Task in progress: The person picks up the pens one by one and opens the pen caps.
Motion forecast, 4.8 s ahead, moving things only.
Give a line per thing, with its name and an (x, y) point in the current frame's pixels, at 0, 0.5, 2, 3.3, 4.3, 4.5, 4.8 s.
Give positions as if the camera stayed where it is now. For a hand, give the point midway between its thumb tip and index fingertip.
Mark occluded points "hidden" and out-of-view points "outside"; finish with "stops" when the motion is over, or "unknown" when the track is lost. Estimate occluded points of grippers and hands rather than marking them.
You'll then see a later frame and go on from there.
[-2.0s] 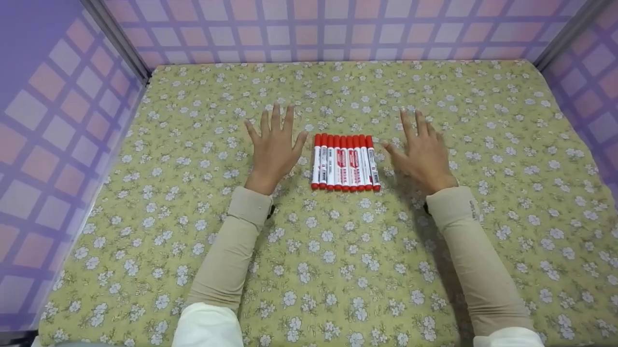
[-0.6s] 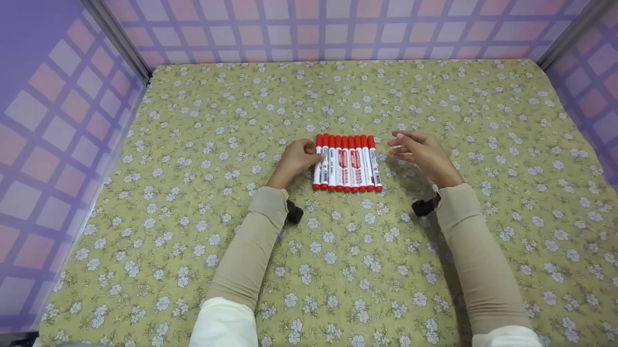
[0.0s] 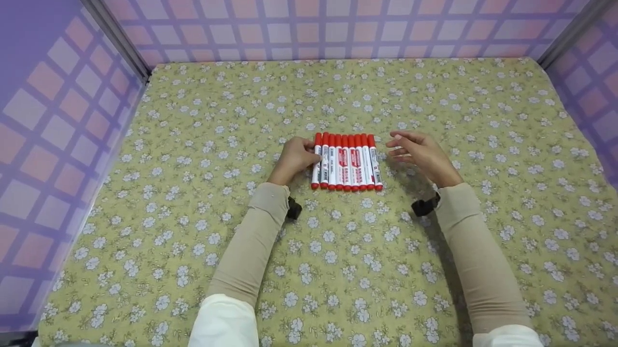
white marker with red end: (317, 165) (315, 165) (307, 158) (336, 151) (340, 155) stops
red marker cap: (319, 139) (319, 139) (336, 139) (354, 151) stops
left hand: (317, 150) (315, 149) (325, 141) (345, 150) (346, 155) stops
right hand: (388, 132) (388, 134) (376, 132) (346, 147) (350, 157) stops

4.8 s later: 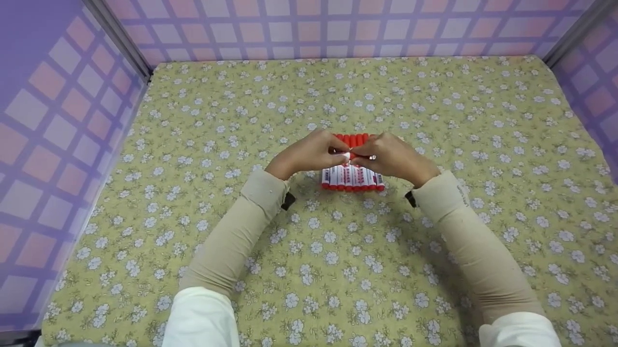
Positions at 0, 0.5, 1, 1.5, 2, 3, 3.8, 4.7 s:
white marker with red end: (341, 156) (343, 155) (345, 154) (340, 152) (327, 146) (267, 129) (226, 137) (204, 154)
red marker cap: (354, 156) (354, 155) (357, 155) (359, 151) stops
left hand: (345, 156) (346, 155) (346, 156) (339, 152) (327, 146) (270, 127) (231, 128) (210, 138)
right hand: (348, 158) (348, 158) (350, 157) (354, 153) (356, 149) stops

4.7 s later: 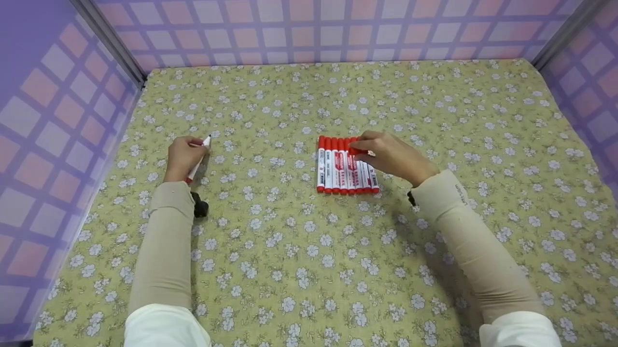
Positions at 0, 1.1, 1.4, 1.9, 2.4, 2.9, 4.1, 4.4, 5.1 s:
red marker cap: (354, 151) (356, 153) (357, 153) (359, 151) (368, 142) (385, 130) (443, 120) (456, 122) (472, 131)
left hand: (204, 143) (203, 147) (203, 146) (203, 138) (229, 134) (266, 140) (318, 170) (325, 178) (330, 188)
right hand: (349, 152) (351, 154) (352, 154) (354, 151) (361, 142) (379, 130) (435, 118) (448, 120) (464, 130)

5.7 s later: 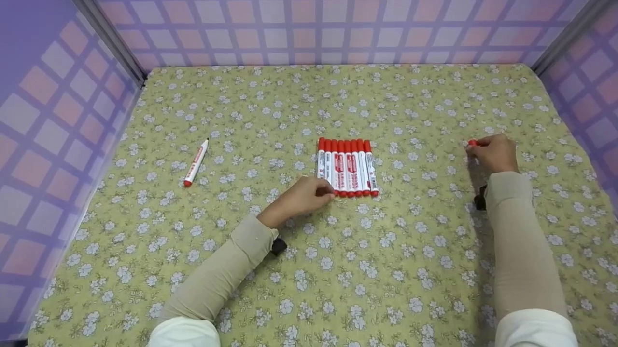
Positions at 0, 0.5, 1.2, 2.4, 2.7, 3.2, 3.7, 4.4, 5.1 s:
left hand: (331, 194) (330, 195) (323, 189) (314, 162) (315, 158) stops
right hand: (462, 144) (461, 145) (467, 137) (436, 130) (415, 134) (390, 141) (377, 149) stops

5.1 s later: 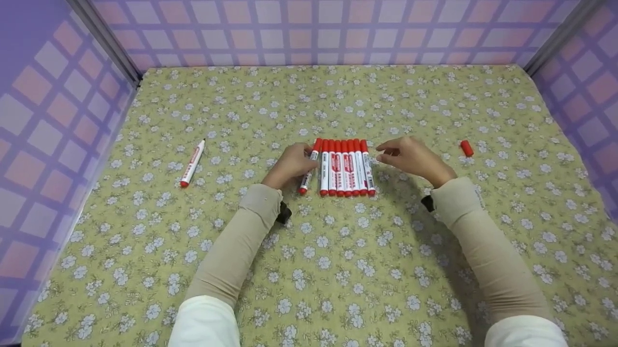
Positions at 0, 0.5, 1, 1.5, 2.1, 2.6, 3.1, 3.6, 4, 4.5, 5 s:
white marker with red end: (309, 170) (305, 164) (315, 153) (326, 155) (334, 161) (336, 164) (337, 168) (337, 167) (337, 166) (337, 166) (334, 163)
red marker cap: (318, 145) (321, 142) (330, 143) (344, 149) (355, 158) stops
left hand: (312, 156) (312, 149) (321, 146) (333, 150) (343, 157) (344, 158) (344, 163) (346, 164) (345, 164) (346, 163) (340, 162)
right hand: (373, 152) (368, 151) (364, 151) (356, 148) (345, 157) (344, 163) stops

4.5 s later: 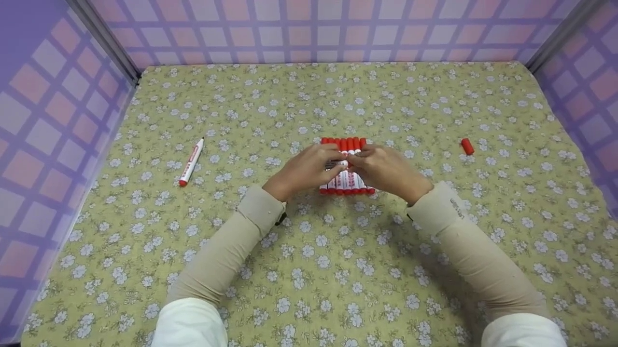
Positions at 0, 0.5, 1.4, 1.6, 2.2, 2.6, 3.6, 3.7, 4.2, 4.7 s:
white marker with red end: (336, 165) (332, 162) (304, 151) (295, 147) (266, 141) (247, 139) (203, 142) (200, 143) (191, 148) (185, 153)
left hand: (345, 161) (339, 161) (307, 147) (297, 143) (269, 136) (251, 134) (204, 137) (201, 138) (191, 141) (186, 146)

